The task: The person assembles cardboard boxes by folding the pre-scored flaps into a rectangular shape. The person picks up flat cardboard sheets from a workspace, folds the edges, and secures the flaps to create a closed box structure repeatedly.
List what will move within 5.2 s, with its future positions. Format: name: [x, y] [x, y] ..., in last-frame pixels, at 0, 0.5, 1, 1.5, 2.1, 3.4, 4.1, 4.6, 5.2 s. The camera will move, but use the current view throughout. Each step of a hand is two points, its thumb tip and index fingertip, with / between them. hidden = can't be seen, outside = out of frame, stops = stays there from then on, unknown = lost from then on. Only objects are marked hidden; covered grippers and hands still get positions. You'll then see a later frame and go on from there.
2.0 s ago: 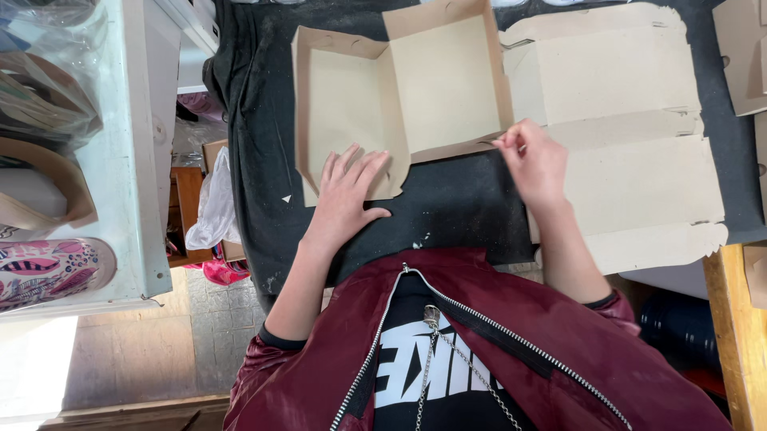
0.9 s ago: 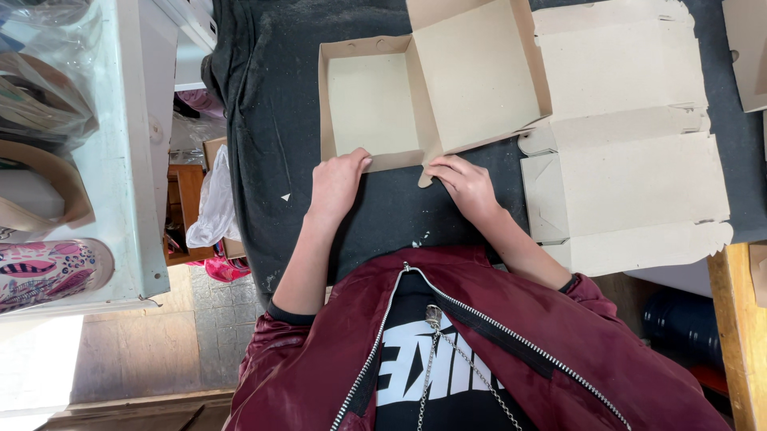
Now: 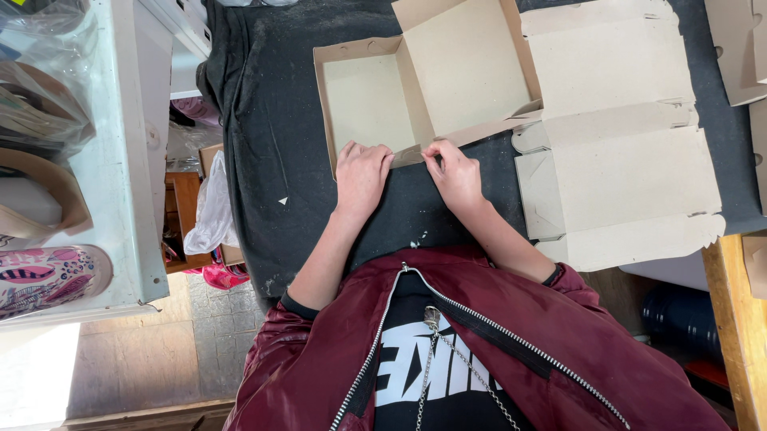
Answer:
left hand: [392, 155]/[388, 161] [390, 155]/[386, 162] [381, 163]/[381, 160] [331, 183]/[335, 176] [329, 177]/[325, 178] [338, 171]/[332, 177] [344, 168]/[339, 172] [346, 166]/[339, 170] [352, 165]/[347, 170]
right hand: [425, 153]/[428, 154] [417, 157]/[425, 158] [410, 157]/[411, 162] [392, 168]/[381, 164] [375, 174]/[364, 170] [385, 163]/[387, 166] [388, 165]/[390, 169] [386, 166]/[389, 171] [385, 166]/[385, 166]

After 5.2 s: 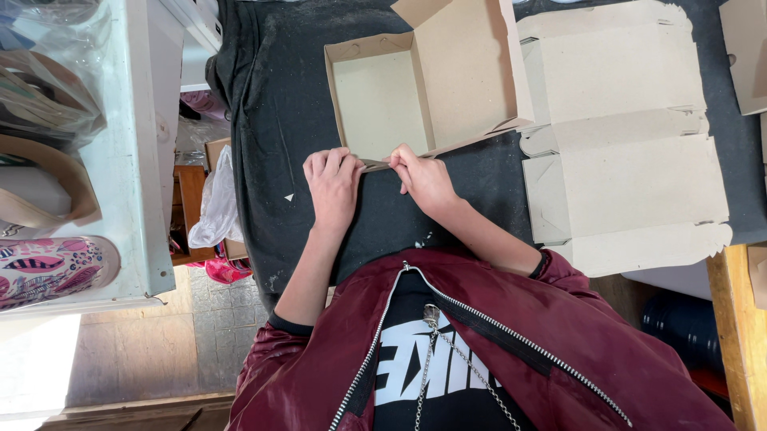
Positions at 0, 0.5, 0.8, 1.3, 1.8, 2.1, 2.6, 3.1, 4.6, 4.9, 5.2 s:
brown cardboard box with hinged lid: [427, 86] [401, 90] [392, 90] [394, 89] [400, 132] [400, 139] [399, 139] [398, 138] hidden hidden hidden
left hand: [363, 165]/[357, 170] [306, 154]/[290, 134] [337, 157]/[326, 130] [345, 161]/[332, 132] [331, 141]/[308, 105] [329, 159]/[336, 139] [340, 202]/[354, 176] [358, 201]/[353, 177] [317, 196]/[297, 170] stops
right hand: [395, 167]/[395, 167] [410, 173]/[417, 179] [447, 131]/[461, 143] [460, 50]/[467, 30] [468, 116]/[456, 86] [467, 130]/[459, 103] [478, 167]/[488, 132] [452, 187]/[460, 164] unknown

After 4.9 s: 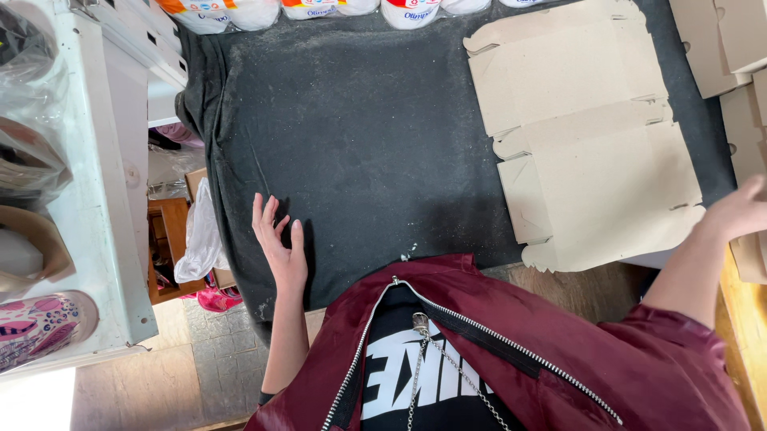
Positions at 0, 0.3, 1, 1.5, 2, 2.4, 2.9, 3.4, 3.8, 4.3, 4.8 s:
die-cut cardboard box blank: [584, 129] [584, 129] [616, 123] [614, 95] [399, 153] [386, 170] [368, 134] [349, 127] stops
left hand: [295, 222]/[274, 199] [293, 222]/[271, 200] [294, 220]/[271, 197] [298, 216]/[274, 192] [283, 224]/[275, 192] [245, 220]/[240, 192] [246, 217]/[238, 195] [257, 199]/[247, 182] [407, 209]/[413, 178] [389, 159]/[395, 157] [382, 156]/[390, 157]
right hand: [751, 180]/outside [655, 178]/[685, 178] [731, 158]/[750, 147] [752, 153]/[747, 134] [478, 225]/[479, 222] [514, 197]/[523, 187] [486, 182]/[489, 144] [463, 141]/[466, 114] [486, 134]/[485, 117] [495, 168]/[481, 148] [457, 153]/[455, 146]

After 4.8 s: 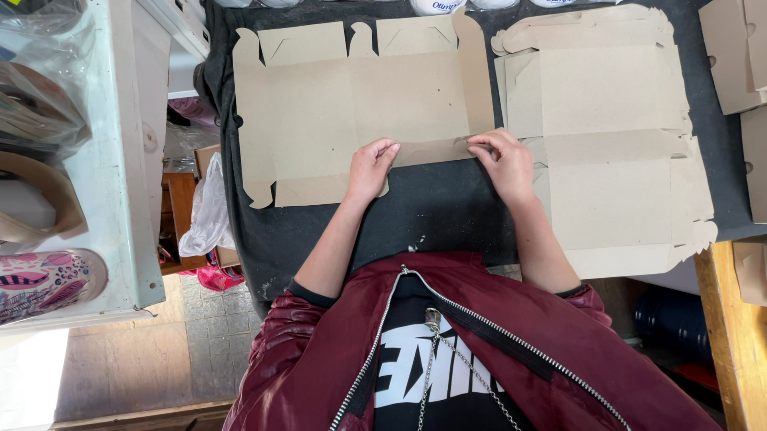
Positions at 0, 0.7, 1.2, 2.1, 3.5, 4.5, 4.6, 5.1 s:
die-cut cardboard box blank: [368, 113] [366, 112] [369, 111] [366, 110] [374, 102] [383, 104] [388, 102] [388, 92]
left hand: [395, 146]/[403, 148] [403, 147]/[408, 147] [449, 144]/[446, 153] [426, 149]/[423, 150] [402, 153]/[398, 160] [403, 198]/[391, 157] [382, 210]/[381, 159] [330, 161]/[332, 153]
right hand: [471, 148]/[470, 141] [468, 150]/[468, 146] [490, 152]/[481, 150] [466, 155]/[470, 156] [428, 153]/[426, 152] [434, 149]/[442, 147] [437, 148]/[445, 147] [372, 187]/[364, 164]

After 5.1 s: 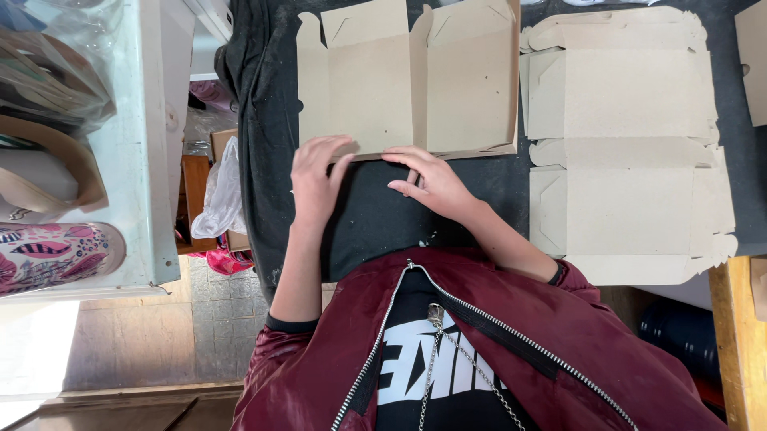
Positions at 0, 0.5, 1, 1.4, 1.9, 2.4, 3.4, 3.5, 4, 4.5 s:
die-cut cardboard box blank: [415, 89] [415, 90] [415, 91] [416, 91] [419, 91] [419, 89] [413, 138] [383, 106] [366, 94] [375, 89]
left hand: [351, 155]/[354, 147] [291, 178]/[305, 164] [319, 162]/[314, 158] [316, 158]/[312, 157] [338, 159]/[338, 159] [331, 157]/[327, 155] [330, 136]/[346, 144] [329, 131]/[338, 133] [378, 154]/[379, 154] [401, 148]/[400, 147]
right hand: [392, 184]/[385, 160] [396, 170]/[389, 149] [396, 170]/[389, 150] [399, 169]/[392, 149] [395, 173]/[389, 152] [396, 172]/[390, 150] [566, 109]/[538, 85] [558, 121]/[529, 99] [460, 145]/[466, 117] [477, 141]/[461, 129]

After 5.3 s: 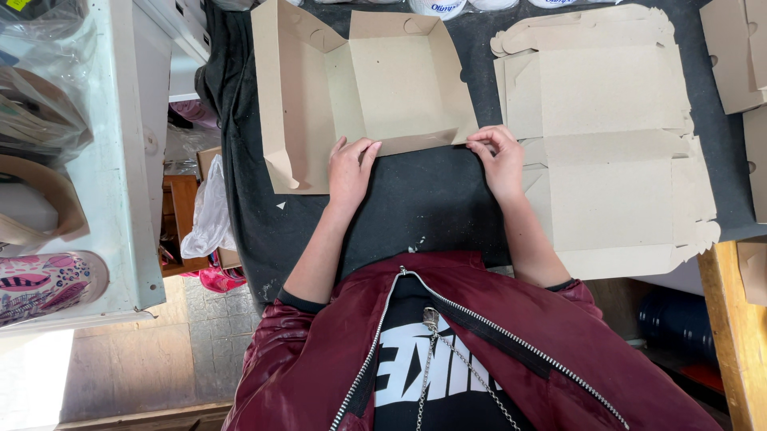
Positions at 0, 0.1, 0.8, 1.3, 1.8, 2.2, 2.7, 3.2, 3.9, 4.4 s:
die-cut cardboard box blank: [356, 96] [357, 94] [354, 95] [397, 104] [394, 95] [399, 99] [398, 100] [393, 99] [386, 95] [387, 98]
left hand: [379, 143]/[379, 153] [379, 143]/[380, 154] [378, 145]/[381, 153] [360, 209]/[369, 167] [358, 177]/[359, 179] [356, 168]/[352, 175] [352, 162]/[347, 170] [357, 172]/[355, 177] [329, 164]/[336, 155] [303, 183]/[303, 181]
right hand: [470, 141]/[471, 137] [466, 136]/[467, 131] [440, 140]/[449, 139] [497, 128]/[511, 131] [410, 177]/[393, 180] [419, 170]/[407, 172] [424, 170]/[413, 173] [403, 160]/[402, 163] [388, 167]/[387, 172] [366, 174]/[358, 168]

